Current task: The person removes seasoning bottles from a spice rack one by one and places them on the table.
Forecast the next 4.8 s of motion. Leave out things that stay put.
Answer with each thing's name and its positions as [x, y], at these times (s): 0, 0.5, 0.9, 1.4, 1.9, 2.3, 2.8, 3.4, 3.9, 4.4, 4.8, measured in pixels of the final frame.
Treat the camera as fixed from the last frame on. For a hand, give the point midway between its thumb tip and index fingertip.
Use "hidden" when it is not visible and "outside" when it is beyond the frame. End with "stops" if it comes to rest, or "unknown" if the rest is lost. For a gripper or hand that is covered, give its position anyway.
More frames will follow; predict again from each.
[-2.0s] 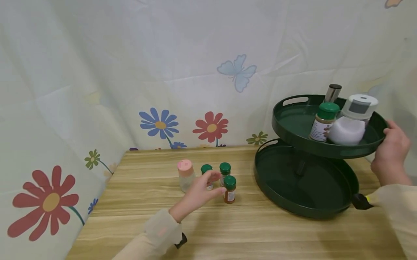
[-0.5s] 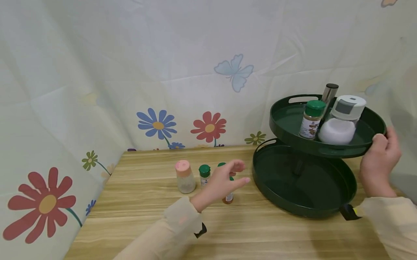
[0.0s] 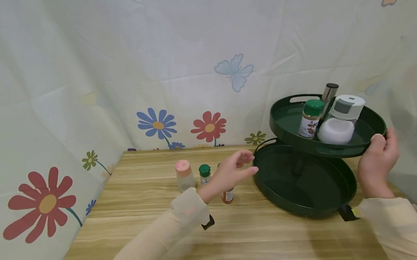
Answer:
left hand: [257, 161] [267, 151] [273, 145] [277, 141] [287, 133] [292, 129] [297, 126] [301, 123] [307, 120] [309, 121] [311, 123]

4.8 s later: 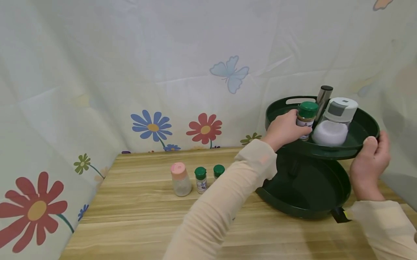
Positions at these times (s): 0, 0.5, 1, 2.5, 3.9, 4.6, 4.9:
green-capped spice jar with brown powder: [305, 121] [306, 121] [306, 121] [298, 114] [288, 120] [275, 132] [268, 137]
left hand: [306, 124] [307, 124] [307, 123] [300, 112] [291, 120] [278, 132] [271, 136]

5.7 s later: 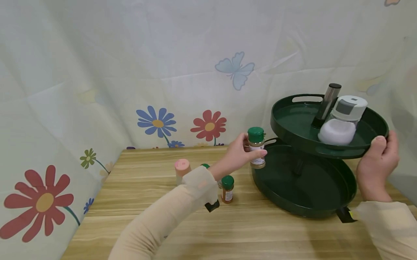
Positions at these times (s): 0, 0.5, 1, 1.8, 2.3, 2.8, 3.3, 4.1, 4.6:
green-capped spice jar with brown powder: [257, 147] [247, 154] [237, 159] [221, 164] [213, 169] [207, 175] [206, 181] [205, 188] [205, 189]
left hand: [261, 146] [251, 152] [243, 157] [230, 162] [222, 167] [216, 173] [216, 179] [213, 185] [214, 186]

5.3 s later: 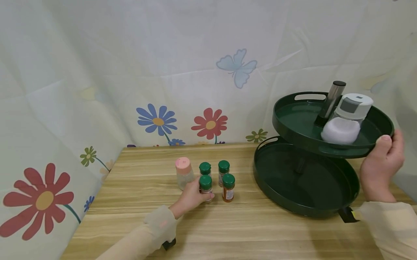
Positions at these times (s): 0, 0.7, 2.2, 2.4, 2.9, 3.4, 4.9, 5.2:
left hand: [215, 185] [213, 185] [206, 185] [204, 186] [204, 190] stops
right hand: [381, 130] [383, 130] [382, 130] [389, 131] [393, 124] [389, 124] [377, 133] [386, 126]

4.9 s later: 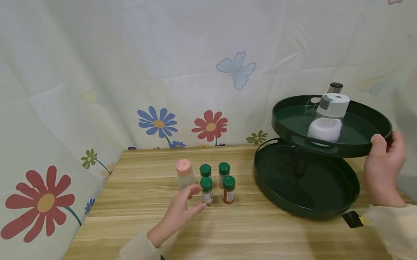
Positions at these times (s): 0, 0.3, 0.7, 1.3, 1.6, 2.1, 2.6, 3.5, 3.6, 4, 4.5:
left hand: [208, 194] [206, 193] [208, 191] [220, 187] [228, 183] [249, 162] [261, 146] [285, 129] [287, 128] [299, 122] [310, 117]
right hand: [376, 134] [385, 127] [388, 123] [389, 126] [391, 127] [390, 128] [384, 128] stops

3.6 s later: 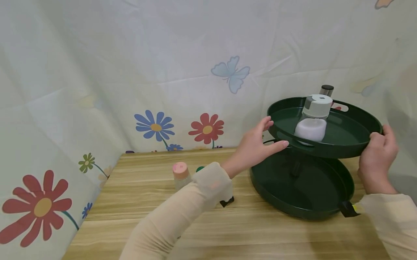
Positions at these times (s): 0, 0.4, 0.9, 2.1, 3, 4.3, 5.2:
glass salt dispenser with white and gray lid: [314, 118] [314, 118] [314, 118] [315, 118] [314, 118] [308, 111] [307, 104]
left hand: [280, 129] [291, 123] [302, 118] [314, 120] [316, 122] [312, 112] [311, 105]
right hand: [371, 129] [372, 129] [372, 130] [373, 129] [374, 129] [378, 129] [379, 132]

